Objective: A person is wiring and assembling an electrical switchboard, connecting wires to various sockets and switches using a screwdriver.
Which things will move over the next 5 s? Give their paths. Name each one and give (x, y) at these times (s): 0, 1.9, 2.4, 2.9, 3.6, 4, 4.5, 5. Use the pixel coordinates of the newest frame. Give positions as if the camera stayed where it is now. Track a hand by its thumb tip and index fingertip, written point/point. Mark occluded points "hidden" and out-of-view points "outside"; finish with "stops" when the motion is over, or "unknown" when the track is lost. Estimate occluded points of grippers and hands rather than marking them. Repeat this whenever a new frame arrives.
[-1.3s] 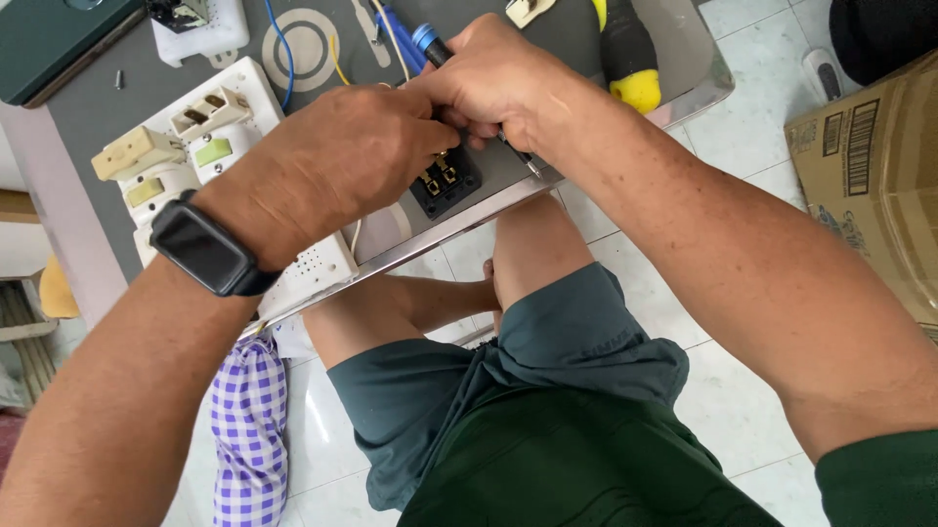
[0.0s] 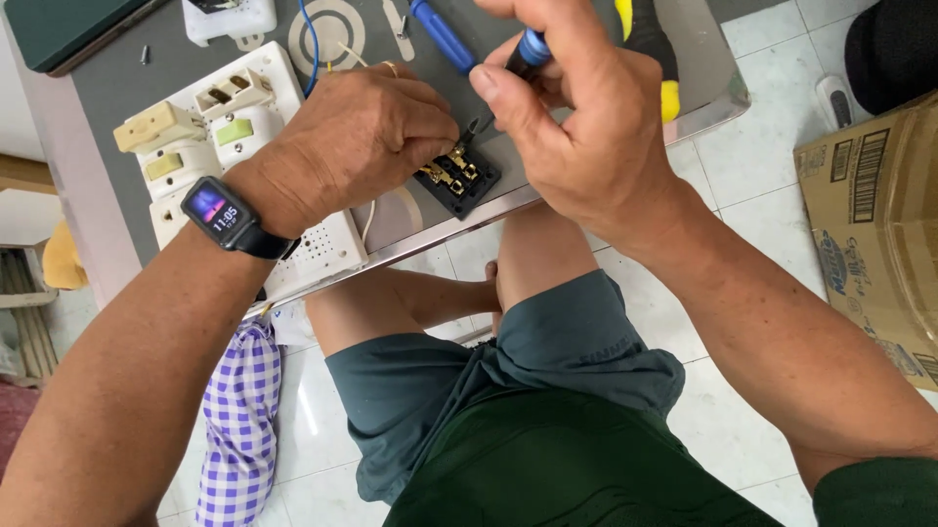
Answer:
black socket base with brass contacts and wires: (454, 173) (437, 182) (432, 183) (439, 183) (436, 185) (410, 157) (448, 165) (519, 210)
black precision screwdriver with blue cap: (506, 85) hidden hidden hidden hidden (618, 274) (612, 303) (606, 283)
left hand: (438, 132)/(434, 145) (419, 136)/(429, 109) (418, 135)/(426, 124) (426, 129)/(424, 119) (422, 122)/(435, 111) (374, 104)/(291, 57) (486, 206)/(412, 131) (449, 213)/(442, 157)
right hand: (481, 71)/(493, 1) (398, 108)/(350, 92) (362, 98)/(369, 77) (396, 118)/(411, 114) (390, 96)/(350, 47) (606, 231)/(593, 206) (552, 215)/(529, 203) (556, 248)/(524, 196)

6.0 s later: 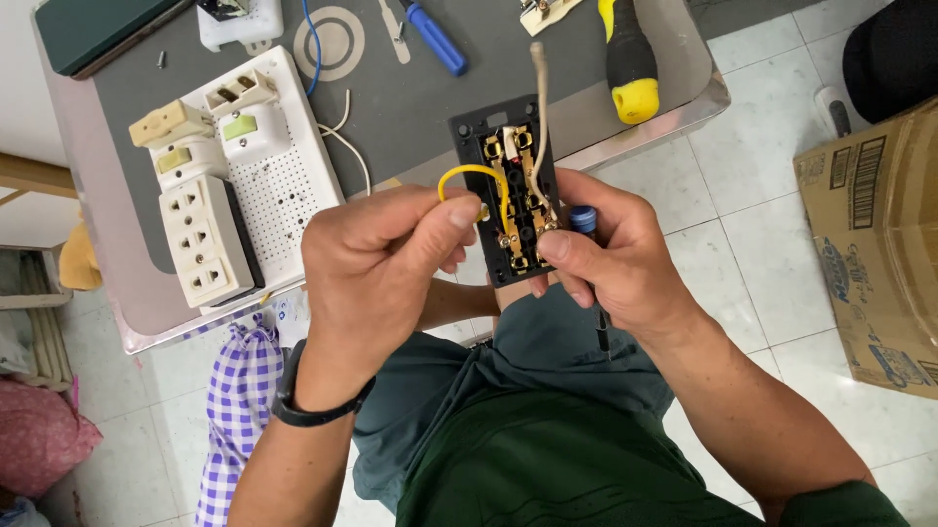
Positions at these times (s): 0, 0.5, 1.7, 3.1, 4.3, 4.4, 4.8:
black socket base with brass contacts and wires: (509, 190) (493, 198) (500, 246) (517, 194) (497, 206) (493, 203) (481, 214)
black precision screwdriver with blue cap: (595, 285) (581, 300) (593, 332) (592, 262) (567, 268) (567, 264) (569, 254)
left hand: (472, 212)/(466, 221) (478, 208)/(463, 185) (473, 275)/(483, 279) (456, 223)/(431, 179) (485, 232)/(478, 249) (481, 231)/(483, 231) (491, 254)/(490, 217)
right hand: (549, 245)/(521, 184) (541, 253)/(512, 190) (562, 280)/(524, 222) (530, 269)/(546, 186) (504, 260)/(536, 183) (505, 258)/(536, 180) (510, 271)/(510, 216)

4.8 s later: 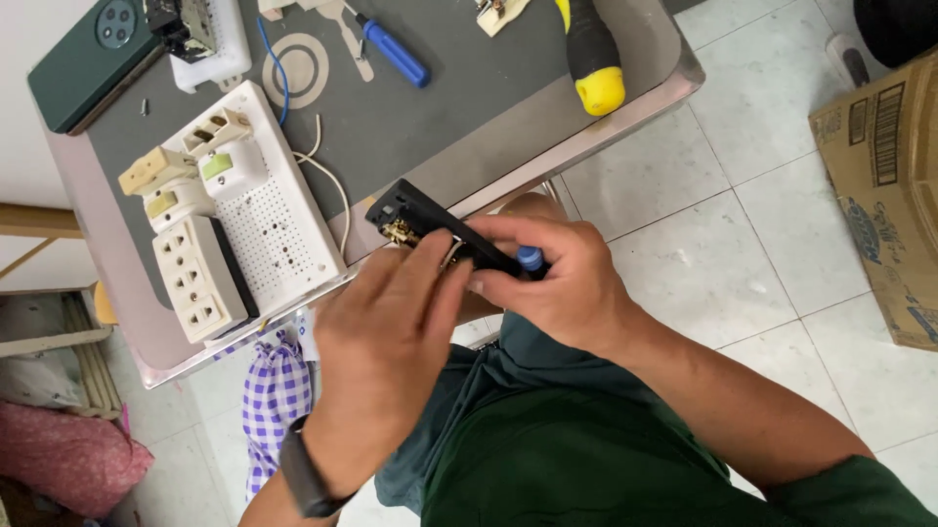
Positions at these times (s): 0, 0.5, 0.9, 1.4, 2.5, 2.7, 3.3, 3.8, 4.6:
black socket base with brass contacts and wires: (437, 234) (443, 264) (445, 287) (443, 294) (451, 277) (422, 279) (288, 263) (356, 159) (304, 249)
black precision screwdriver with blue cap: (532, 262) (554, 303) (563, 342) (573, 342) (559, 343) (521, 347) (392, 331) (434, 277) (410, 310)
white perforated switchboard with switches: (234, 212) (234, 212) (234, 212) (234, 212) (234, 212) (234, 212) (234, 212) (221, 215) (189, 241)
left hand: (448, 273)/(440, 239) (353, 253)/(360, 230) (426, 283)/(438, 274) (441, 303)/(470, 261) (431, 346)/(426, 276) (388, 345)/(359, 274) (281, 370)/(163, 272) (263, 301)/(166, 280) (208, 285)/(203, 233)
right hand: (476, 284)/(468, 231) (503, 295)/(476, 251) (509, 316)/(480, 272) (510, 315)/(493, 287) (526, 309)/(507, 275) (476, 326)/(469, 303) (331, 303)/(318, 252) (396, 218)/(378, 159) (352, 285)/(325, 228)

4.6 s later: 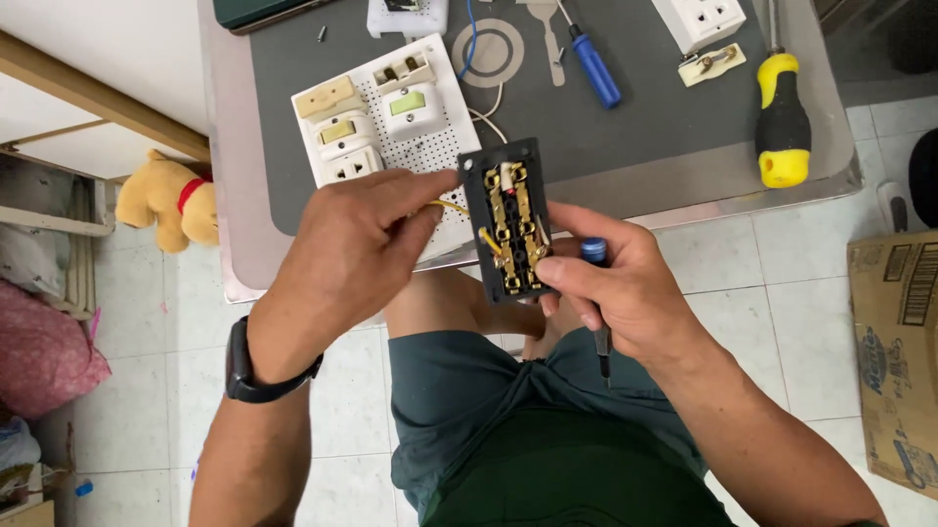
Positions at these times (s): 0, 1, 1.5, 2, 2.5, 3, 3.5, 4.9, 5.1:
black socket base with brass contacts and wires: (509, 222) (470, 127) (472, 127) (471, 124) (446, 138) (391, 139) (373, 132) (406, 140) (413, 138)
black precision screwdriver with blue cap: (601, 315) (575, 242) (570, 240) (566, 240) (549, 245) (530, 214) (467, 146) hidden hidden
white perforated switchboard with switches: (396, 146) (396, 146) (396, 146) (396, 146) (396, 146) (396, 146) (396, 146) (398, 192) (397, 188)
left hand: (433, 227)/(457, 177) (422, 149)/(428, 140) (430, 154)/(437, 151) (427, 136)/(436, 131) (442, 236)/(416, 50) (410, 216)/(378, 60) (393, 209)/(357, 57) (423, 193)/(398, 81) (425, 199)/(403, 79)
right hand: (554, 272)/(529, 210) (534, 140)/(498, 148) (532, 137)/(498, 144) (529, 134)/(505, 150) (498, 146)/(471, 152) (470, 156)/(445, 131) (445, 158)/(443, 154) (463, 235)/(460, 213) (471, 226)/(465, 183)

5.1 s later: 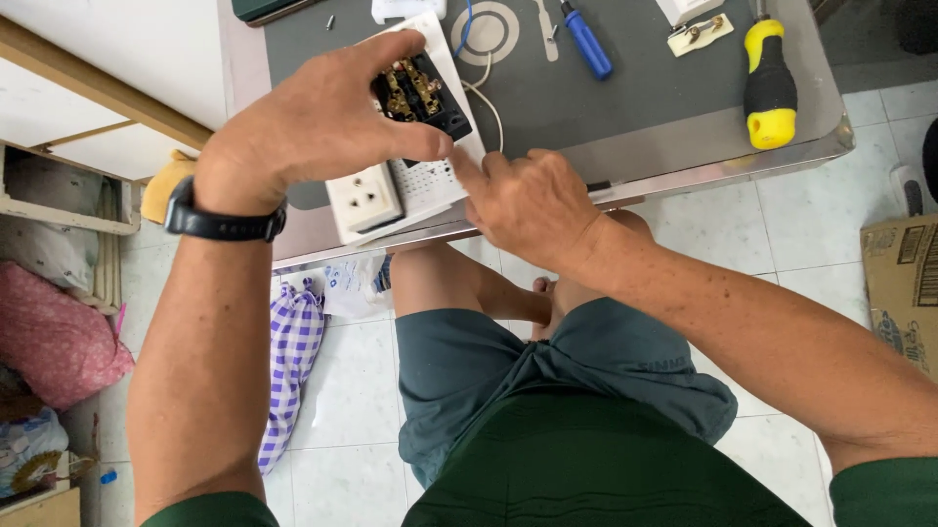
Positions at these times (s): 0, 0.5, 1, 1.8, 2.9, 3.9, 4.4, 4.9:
black socket base with brass contacts and wires: (419, 97) (424, 94) (423, 41) (449, 60) (413, 164) (408, 190) (405, 190) (397, 176)
black precision screwdriver with blue cap: hidden hidden (481, 151) (531, 206) (533, 229) (532, 235) (530, 236) (523, 195)
white perforated switchboard with switches: (403, 139) (397, 138) (398, 137) (428, 147) (440, 133) (439, 142) (439, 142) (435, 130)
left hand: (431, 153)/(410, 42) (442, 142)/(411, 43) (446, 99)/outside (461, 140)/outside (452, 182)/(423, 151) (407, 123)/(431, 120) (405, 122)/(427, 118) (483, 116)/(446, 115)
right hand: (476, 188)/(469, 144) (481, 192)/(482, 157) (476, 140)/(485, 126) (506, 179)/(497, 156) (519, 197)/(510, 172) (518, 202)/(509, 179) (516, 202)/(509, 179) (496, 163)/(499, 149)

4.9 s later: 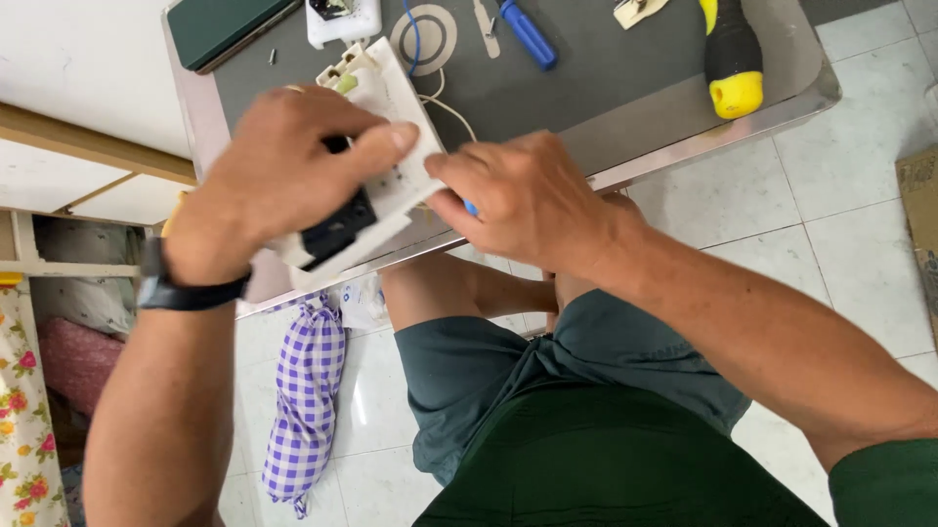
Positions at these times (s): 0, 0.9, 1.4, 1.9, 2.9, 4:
black socket base with brass contacts and wires: (337, 212) (305, 95) (330, 57) (387, 182) (435, 225) (429, 215)
black precision screwdriver with blue cap: (472, 208) (476, 175) (495, 209) (496, 289) (513, 283) (542, 272)
white perforated switchboard with switches: (366, 161) (317, 124) (348, 83) (377, 149) (399, 184) (396, 183)
left hand: (407, 141)/(382, 139) (328, 150)/(339, 96) (345, 128)/(352, 22) (432, 224)/(369, 170) (462, 296)/(437, 236) (447, 280)/(429, 240)
right hand: (440, 179)/(438, 166) (378, 100)/(368, 114) (380, 124)/(401, 160) (444, 217)/(440, 241) (482, 285)/(475, 295) (502, 259)/(488, 270)

